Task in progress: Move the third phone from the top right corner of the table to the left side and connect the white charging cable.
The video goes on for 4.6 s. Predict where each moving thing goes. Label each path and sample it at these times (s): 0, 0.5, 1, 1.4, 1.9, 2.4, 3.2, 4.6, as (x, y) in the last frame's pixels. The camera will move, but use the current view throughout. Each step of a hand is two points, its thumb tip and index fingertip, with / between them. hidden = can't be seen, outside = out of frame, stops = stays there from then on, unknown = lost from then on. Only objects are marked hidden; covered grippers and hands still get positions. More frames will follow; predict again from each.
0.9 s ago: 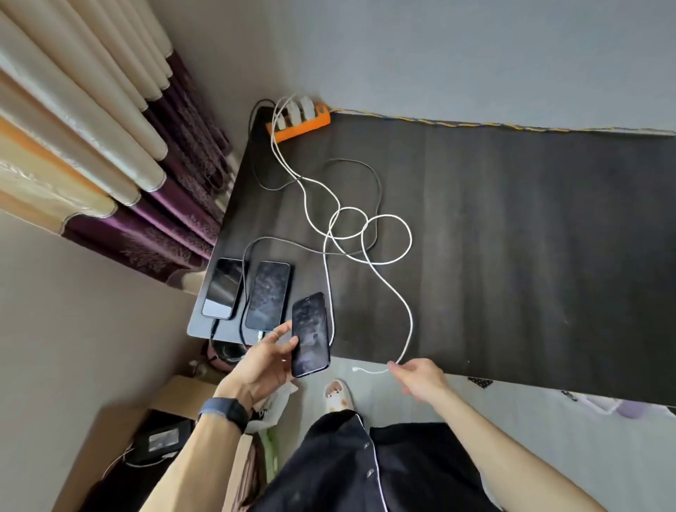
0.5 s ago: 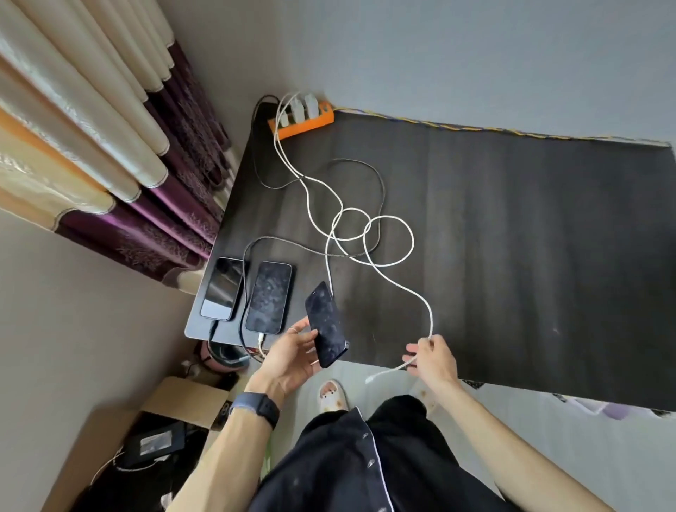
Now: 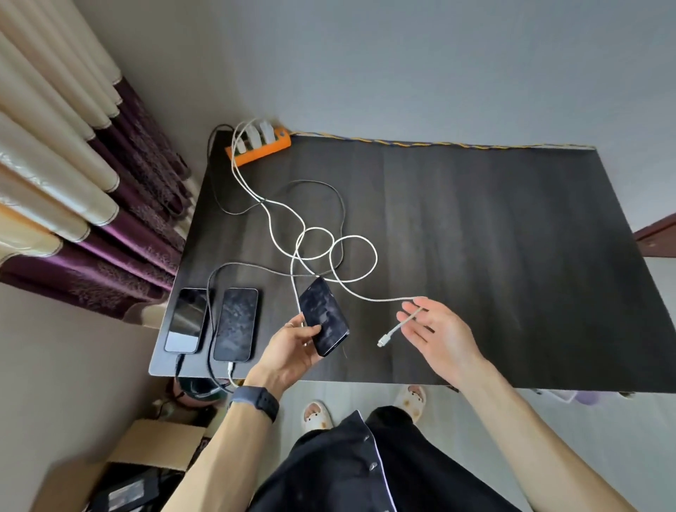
black smartphone: (324, 316) (317, 304) (311, 308) (323, 302) (328, 301) (327, 305) (317, 314) (295, 308)
white charging cable: (340, 281) (344, 295) (337, 305) (341, 307) (355, 303) (361, 300) (357, 309) (334, 309)
left hand: (322, 334)/(326, 314) (314, 320)/(321, 299) (308, 317)/(305, 310) (321, 312)/(321, 303) (328, 313)/(330, 301) (327, 319)/(320, 294) (321, 326)/(307, 297) (296, 328)/(269, 294)
right hand: (415, 320)/(413, 301) (409, 306)/(396, 312) (368, 322)/(359, 327) (354, 328)/(349, 326) (361, 325)/(354, 337) (357, 331)/(355, 348) (353, 341)/(353, 362) (353, 335)/(340, 359)

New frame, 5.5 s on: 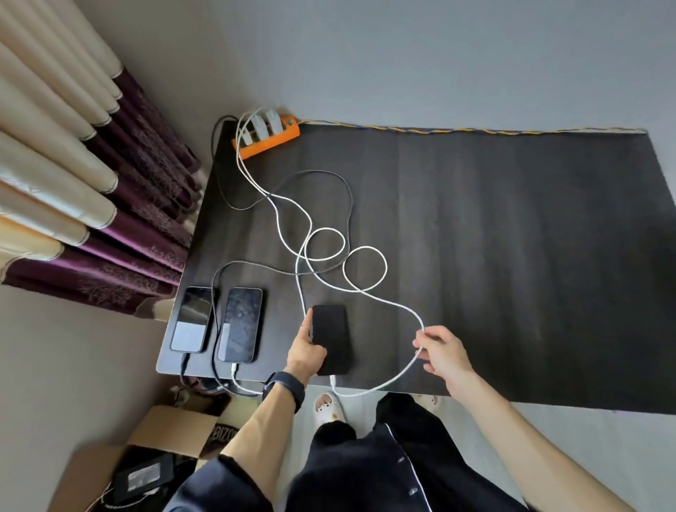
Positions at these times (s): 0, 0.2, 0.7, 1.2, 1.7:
black smartphone: (331, 339) (316, 334) (319, 326) (289, 328) (289, 331)
left hand: (320, 356)/(311, 306) (301, 348)/(295, 304) (333, 344)/(304, 314) (303, 342)/(278, 319) (302, 347)/(277, 322)
right hand: (419, 335)/(417, 335) (406, 354)/(406, 358) (386, 358)/(388, 364) (374, 368)/(381, 336) (384, 389)/(382, 355)

